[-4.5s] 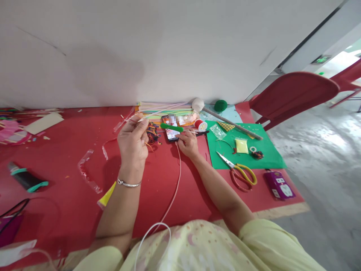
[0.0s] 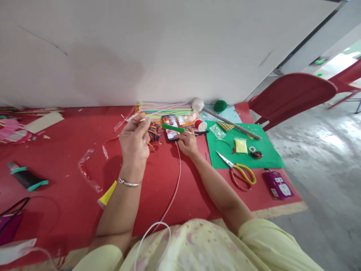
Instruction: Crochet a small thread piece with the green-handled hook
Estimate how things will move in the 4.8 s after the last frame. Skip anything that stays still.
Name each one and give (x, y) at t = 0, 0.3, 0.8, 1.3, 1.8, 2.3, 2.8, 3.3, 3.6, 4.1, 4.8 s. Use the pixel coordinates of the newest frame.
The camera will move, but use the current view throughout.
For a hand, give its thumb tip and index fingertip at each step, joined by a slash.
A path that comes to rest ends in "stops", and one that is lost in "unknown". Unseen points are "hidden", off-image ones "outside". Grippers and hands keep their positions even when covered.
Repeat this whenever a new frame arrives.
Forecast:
green-handled crochet hook: (173, 128) (173, 128) (173, 128) (177, 133) (188, 137) (173, 126) (177, 129) stops
small multicolored crochet thread piece: (154, 137) (154, 137) (154, 137) (158, 139) (171, 139) (154, 136) (160, 136) stops
left hand: (152, 120)/(144, 117) (152, 120)/(144, 117) (152, 120)/(145, 117) (157, 123)/(152, 120) (165, 129)/(160, 124) (151, 121)/(144, 118) (156, 122)/(149, 119) stops
right hand: (181, 140)/(174, 137) (179, 140)/(173, 137) (179, 140)/(173, 137) (174, 140)/(175, 132) (176, 130)/(172, 140) (182, 141)/(176, 137) (179, 141)/(173, 137) stops

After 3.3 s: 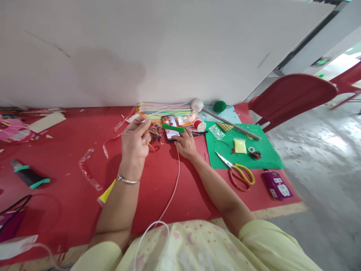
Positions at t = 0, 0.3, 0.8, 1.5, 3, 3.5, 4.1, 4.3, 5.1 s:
green-handled crochet hook: (173, 128) (173, 128) (173, 129) (173, 129) (185, 145) (193, 144) (189, 150) (186, 150) (191, 141)
small multicolored crochet thread piece: (156, 136) (155, 137) (156, 137) (156, 137) (170, 152) (175, 147) (174, 146) (174, 146) (173, 151)
left hand: (152, 121)/(146, 118) (152, 121)/(146, 118) (153, 121)/(146, 118) (153, 121)/(147, 118) (164, 139)/(159, 135) (172, 141)/(166, 128) (172, 136)/(166, 125) (174, 138)/(168, 125) (168, 144)/(167, 129)
right hand: (178, 141)/(172, 137) (178, 141)/(172, 137) (177, 142)/(170, 138) (178, 141)/(172, 137) (177, 138)/(174, 141) (185, 133)/(176, 144) (177, 140)/(175, 144) (176, 143)/(176, 143) (187, 133)/(177, 143)

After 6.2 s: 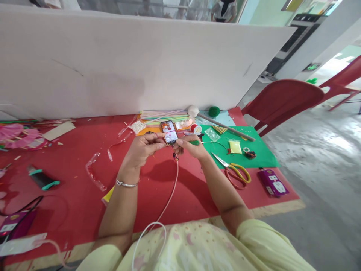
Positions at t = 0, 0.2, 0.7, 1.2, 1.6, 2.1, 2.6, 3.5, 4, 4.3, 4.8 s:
green-handled crochet hook: (190, 142) (190, 142) (190, 141) (190, 141) (190, 144) (187, 157) (185, 160) stops
small multicolored crochet thread piece: (175, 151) (175, 151) (172, 148) (173, 148) (172, 149) (172, 160) (170, 163) stops
left hand: (165, 145)/(166, 134) (165, 145)/(166, 134) (167, 139)/(163, 128) (166, 139)/(162, 128) (166, 136)/(162, 127) (167, 151)/(165, 144) (168, 155)/(166, 146) (169, 156)/(166, 147) (168, 155)/(165, 147) stops
right hand: (177, 140)/(174, 149) (177, 140)/(175, 149) (180, 133)/(174, 142) (180, 132)/(175, 142) (179, 136)/(173, 145) (178, 150)/(174, 158) (178, 152)/(174, 159) (179, 151)/(174, 158) (177, 152)/(173, 159) stops

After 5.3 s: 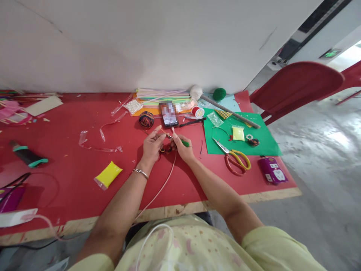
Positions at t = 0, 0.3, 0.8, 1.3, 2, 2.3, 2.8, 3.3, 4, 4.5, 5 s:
green-handled crochet hook: (182, 142) (181, 142) (181, 143) (184, 142) (182, 141) (180, 142) (179, 141) (180, 142) (176, 140) (171, 138) (172, 134)
left hand: (166, 135)/(162, 126) (165, 135)/(161, 127) (165, 136)/(162, 128) (163, 138)/(163, 127) (167, 138)/(161, 125) (167, 137)/(161, 126) (163, 135)/(159, 132) (164, 136)/(161, 132) (161, 135)/(158, 131) (157, 133)/(154, 130) (156, 134)/(154, 130)
right hand: (174, 134)/(170, 141) (172, 139)/(169, 144) (172, 139)/(168, 145) (176, 134)/(171, 141) (174, 135)/(171, 141) (171, 137)/(170, 141) (169, 138)/(168, 140) (171, 139)/(168, 142) (172, 141)/(170, 139) (173, 121)/(168, 115) (166, 133)/(168, 133)

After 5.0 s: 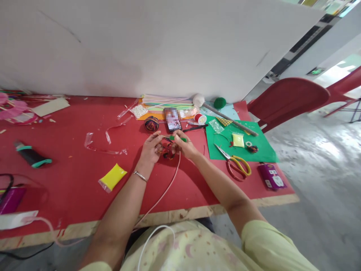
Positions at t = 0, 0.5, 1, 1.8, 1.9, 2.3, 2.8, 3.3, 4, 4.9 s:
green-handled crochet hook: (179, 139) (182, 142) (183, 142) (181, 144) (180, 144) (179, 144) (179, 146) (188, 145) (194, 149) (196, 156)
small multicolored crochet thread piece: (168, 151) (169, 150) (170, 149) (168, 148) (168, 148) (166, 149) (167, 149) (175, 150) (180, 155) (178, 155)
left hand: (163, 137)/(160, 134) (164, 139)/(161, 134) (166, 140)/(164, 134) (169, 139)/(156, 127) (167, 138)/(156, 127) (162, 138)/(157, 133) (161, 135)/(153, 128) (172, 138)/(157, 122) (176, 143)/(163, 124) (175, 147)/(170, 129)
right hand: (174, 137)/(174, 138) (178, 133)/(173, 144) (178, 134)/(174, 143) (171, 142)/(171, 142) (172, 141)/(170, 140) (170, 143)/(169, 140) (171, 142)/(170, 148) (183, 135)/(175, 145) (196, 138)/(180, 149) (194, 154)/(179, 153)

